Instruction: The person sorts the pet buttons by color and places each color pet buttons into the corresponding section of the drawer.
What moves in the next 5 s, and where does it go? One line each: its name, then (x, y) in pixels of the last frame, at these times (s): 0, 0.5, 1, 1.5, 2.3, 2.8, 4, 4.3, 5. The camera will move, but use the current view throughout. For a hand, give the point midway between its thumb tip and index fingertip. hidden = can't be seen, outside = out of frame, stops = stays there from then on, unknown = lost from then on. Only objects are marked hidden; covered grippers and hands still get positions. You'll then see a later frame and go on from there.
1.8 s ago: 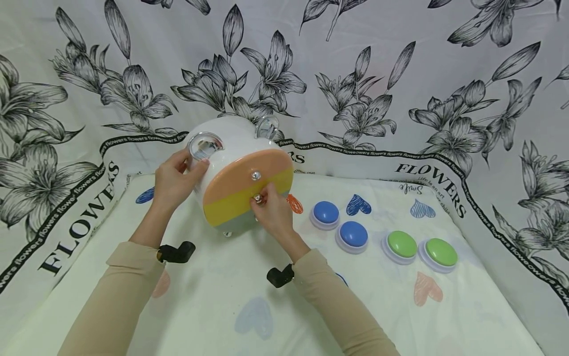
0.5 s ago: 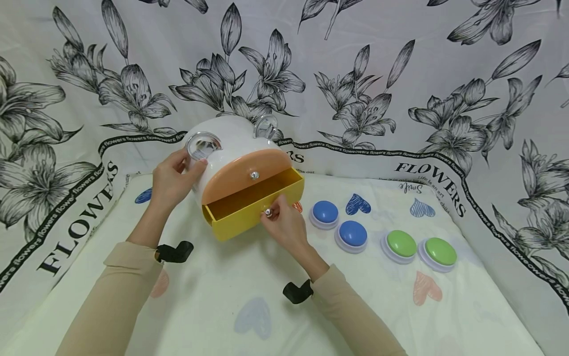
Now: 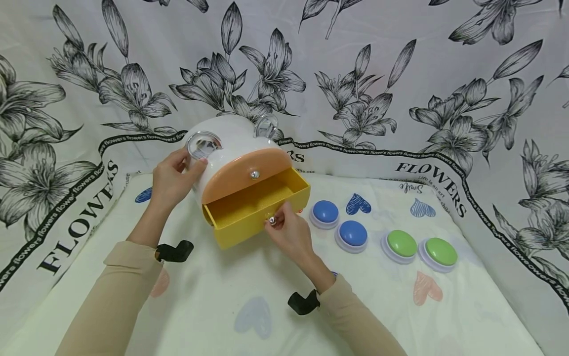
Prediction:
yellow drawer: (255, 211) (258, 212) (260, 215) (262, 216) stops
right hand: (265, 221) (269, 229) (272, 235) (276, 240) (279, 243) (288, 243) (351, 227) (352, 231) (350, 234)

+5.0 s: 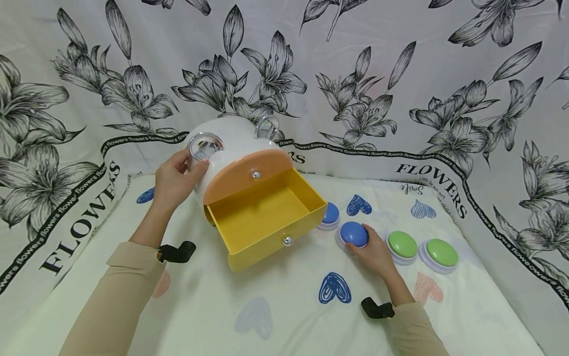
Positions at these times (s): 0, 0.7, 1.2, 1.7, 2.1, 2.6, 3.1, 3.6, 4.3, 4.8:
blue pet button: (353, 235) (357, 221) (355, 198) (341, 181) (317, 180) (292, 190) (270, 204) (252, 215) (237, 220) (236, 220)
right hand: (351, 235) (355, 220) (354, 197) (339, 180) (313, 179) (288, 189) (264, 203) (247, 214) (231, 219) (231, 220)

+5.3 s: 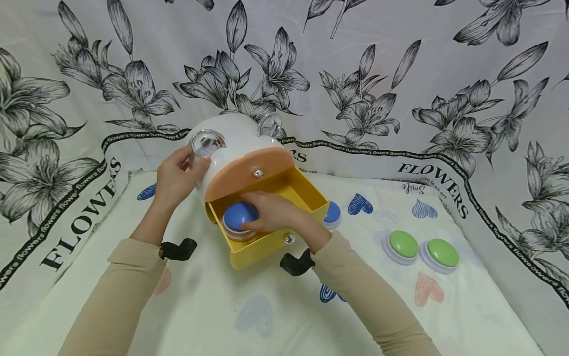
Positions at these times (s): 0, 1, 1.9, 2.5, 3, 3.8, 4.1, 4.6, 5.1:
blue pet button: (333, 214) (333, 214) (333, 214) (332, 212) (333, 212) (333, 201) (333, 188) (332, 172) (319, 170)
right hand: (230, 216) (293, 176) (326, 188) (325, 207) (323, 211) (327, 200) (329, 187) (328, 170) (315, 167)

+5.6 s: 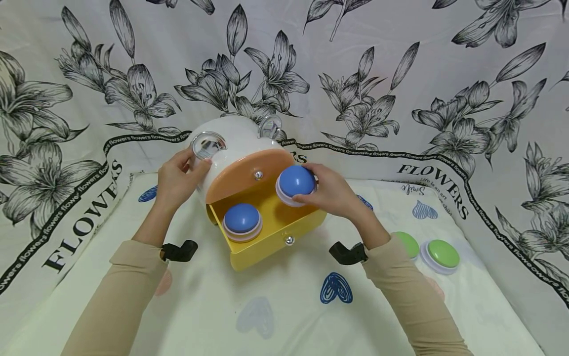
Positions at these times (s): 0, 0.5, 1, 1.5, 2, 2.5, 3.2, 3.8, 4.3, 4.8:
blue pet button: (296, 184) (282, 196) (277, 201) stops
right hand: (292, 182) (276, 194) (269, 199) (272, 200) (273, 202) (272, 197) (281, 196) (297, 219) (287, 242) (282, 243)

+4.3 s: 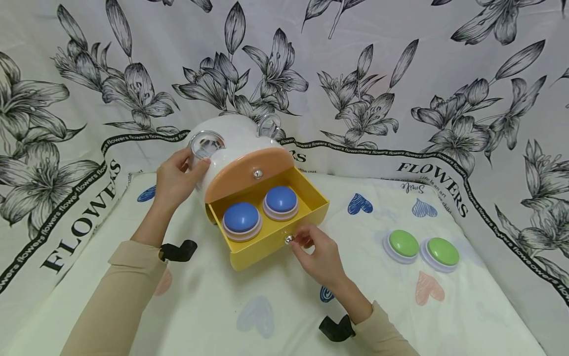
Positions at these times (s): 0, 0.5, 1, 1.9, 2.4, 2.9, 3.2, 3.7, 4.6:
yellow drawer: (267, 223) (267, 223) (267, 223) (262, 216) (257, 212) (252, 207) (248, 204) stops
right hand: (286, 241) (281, 242) (282, 240) (275, 227) (265, 216) (258, 207) (254, 202) (251, 199) (251, 198)

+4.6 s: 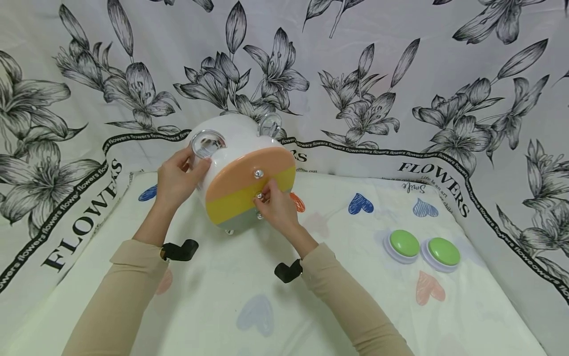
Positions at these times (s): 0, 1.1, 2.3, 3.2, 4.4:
gray-green drawer: (243, 221) (243, 221) (250, 218) (258, 216) (265, 225)
right hand: (252, 197) (255, 216) (254, 219) (263, 229) (275, 247)

